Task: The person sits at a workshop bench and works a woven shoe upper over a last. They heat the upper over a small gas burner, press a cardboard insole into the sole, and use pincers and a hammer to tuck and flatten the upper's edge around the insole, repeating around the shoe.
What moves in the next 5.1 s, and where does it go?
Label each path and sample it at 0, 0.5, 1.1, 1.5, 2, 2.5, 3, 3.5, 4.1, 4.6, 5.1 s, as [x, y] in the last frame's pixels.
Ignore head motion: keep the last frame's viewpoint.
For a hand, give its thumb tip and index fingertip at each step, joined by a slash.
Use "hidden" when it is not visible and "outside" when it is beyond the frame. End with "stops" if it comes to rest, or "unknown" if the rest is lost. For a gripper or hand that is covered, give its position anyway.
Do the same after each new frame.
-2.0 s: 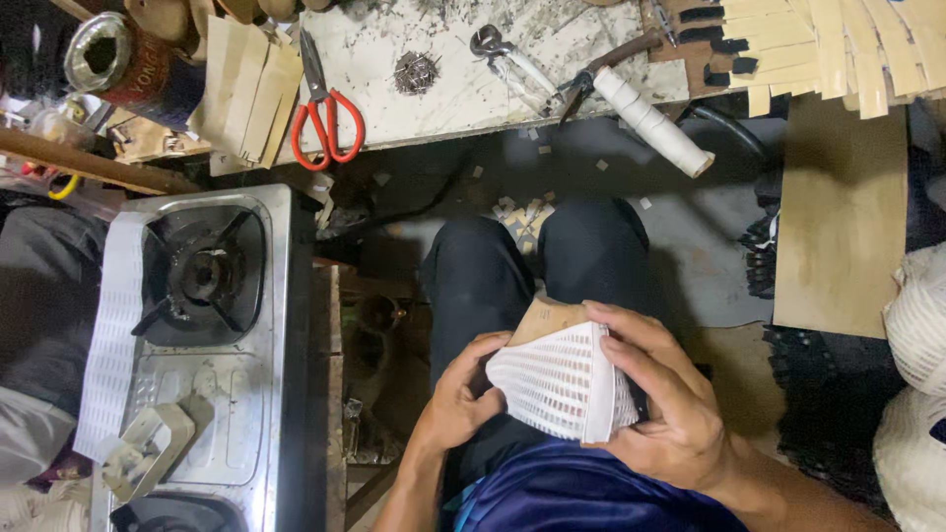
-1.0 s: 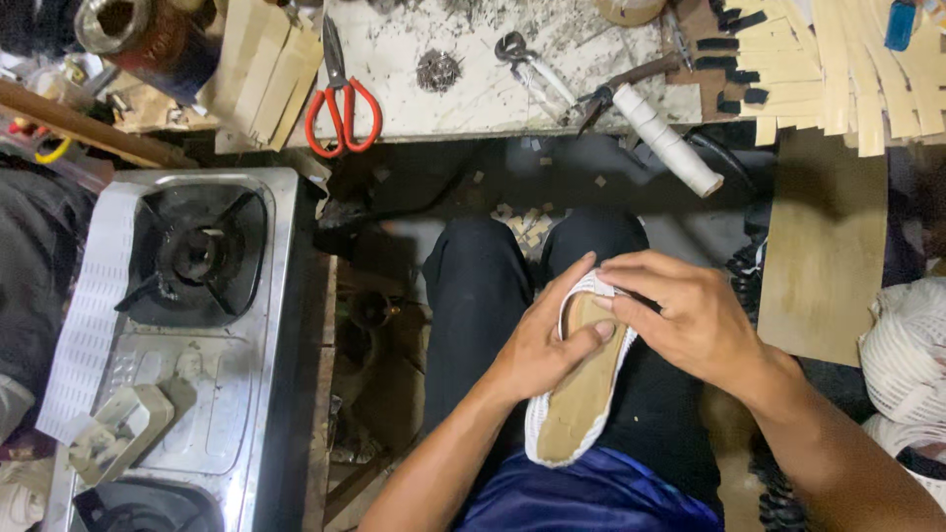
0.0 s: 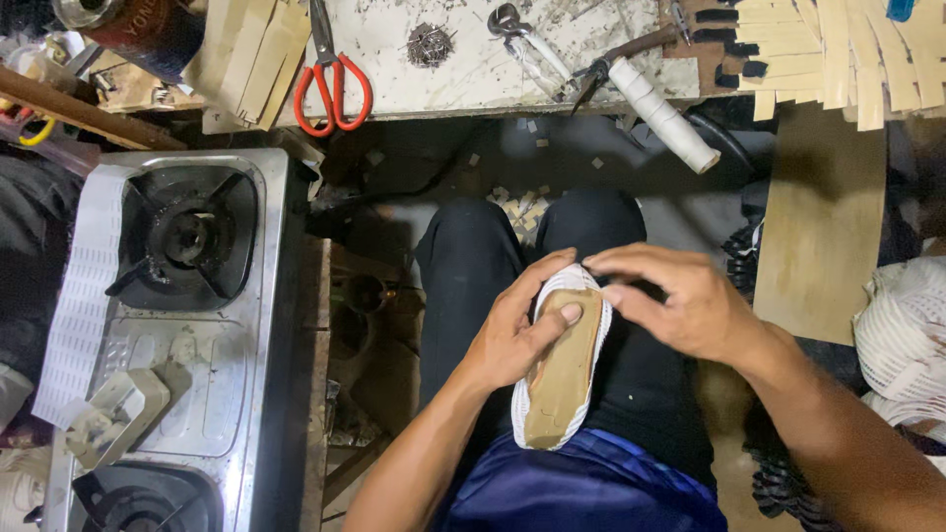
white woven shoe on a last: [560, 358] [518, 255] [527, 264] [535, 284] [540, 267] [520, 255] [531, 258] [531, 261] [532, 260] [526, 261] [526, 254]
metal pincers with white handles: [529, 46] [529, 46] [529, 46] [529, 46] [524, 41] [583, 76] [545, 324] [542, 322] [580, 298] [600, 296] [622, 289]
left hand: [573, 311]/[574, 258] [526, 292]/[529, 225] [495, 305]/[502, 263] [494, 323]/[509, 290] [500, 314]/[510, 271] [492, 297]/[485, 255] [498, 305]/[504, 265] [508, 292]/[526, 257] [535, 285]/[553, 244] [548, 261]/[554, 226] [536, 276]/[554, 224]
right hand: [612, 284]/[600, 261] [700, 85]/[716, 67] [664, 61]/[697, 49] [667, 47]/[676, 32] [529, 65]/[538, 39] [628, 120]/[646, 53] [551, 357]/[533, 312] [559, 341]/[550, 297] [591, 321]/[580, 275] [604, 311]/[594, 269] [594, 291]/[602, 281]

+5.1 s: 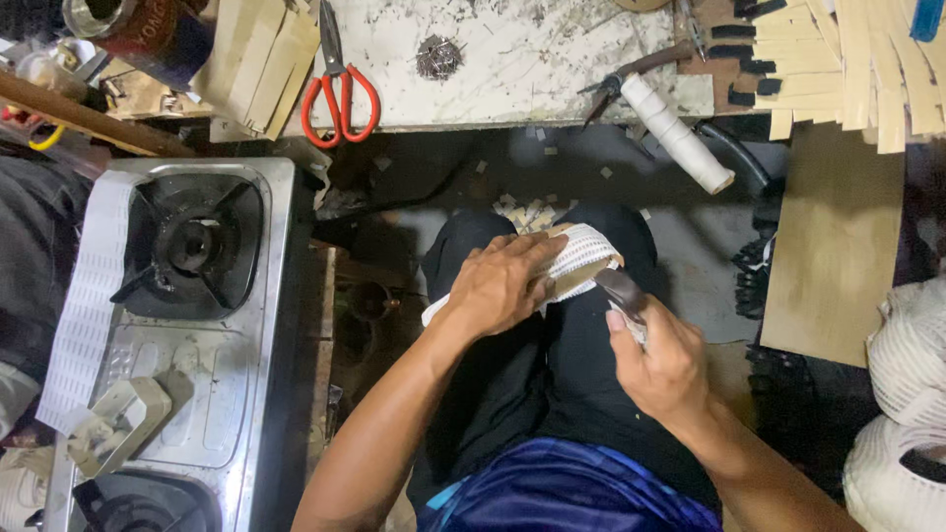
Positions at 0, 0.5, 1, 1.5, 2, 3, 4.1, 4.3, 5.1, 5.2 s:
white woven shoe on a last: [532, 270] [523, 275] [527, 277] [531, 276] [531, 280] [503, 295] [548, 292] stops
metal pincers with white handles: [630, 312] [553, 327] [576, 332] [541, 324] [553, 317] [572, 354] [562, 356] [567, 355] [593, 341] [589, 340]
left hand: [541, 293]/[561, 241] [488, 324]/[486, 267] [493, 321]/[492, 266] [492, 322]/[498, 267] [487, 326]/[501, 269] [445, 310]/[415, 296] [506, 351]/[516, 309] [510, 349]/[516, 304] [521, 333]/[537, 291] [519, 331]/[535, 290]
right hand: [601, 311]/[609, 301] [556, 338]/[562, 327] [543, 336]/[552, 325] [534, 339]/[538, 330] [548, 331]/[556, 325] [562, 367]/[553, 367] [558, 379]/[553, 335] [564, 377]/[561, 332] [591, 364]/[583, 321] [587, 359]/[582, 314]

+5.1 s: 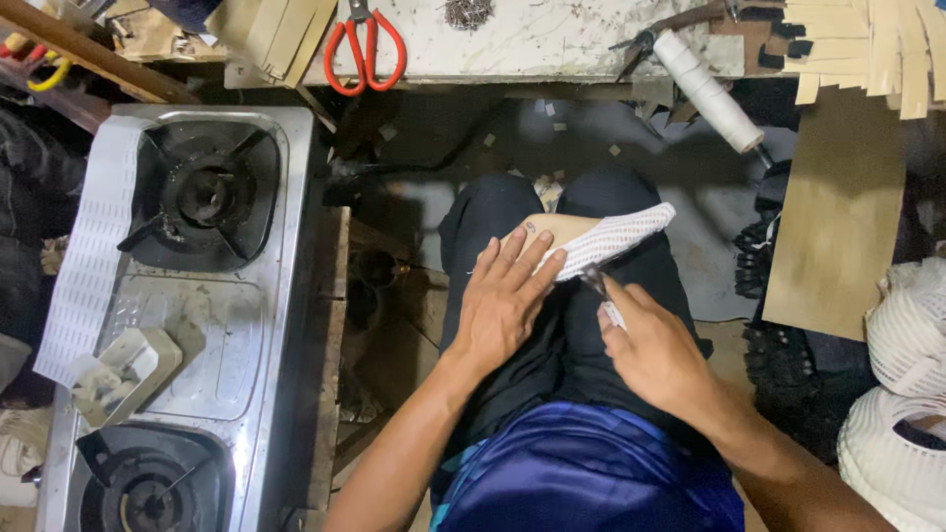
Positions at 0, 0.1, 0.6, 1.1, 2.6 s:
metal pincers with white handles: [609, 306] [607, 303] [609, 309] [633, 282] [630, 250]
left hand: [541, 293]/[562, 249] [539, 291]/[560, 248] [571, 270]/[585, 222] [565, 262]/[579, 213] [506, 264]/[513, 234]
right hand: [610, 325]/[601, 284] [607, 319]/[603, 275] [601, 315]/[592, 295] [629, 297]/[625, 261] [614, 265]/[620, 266]

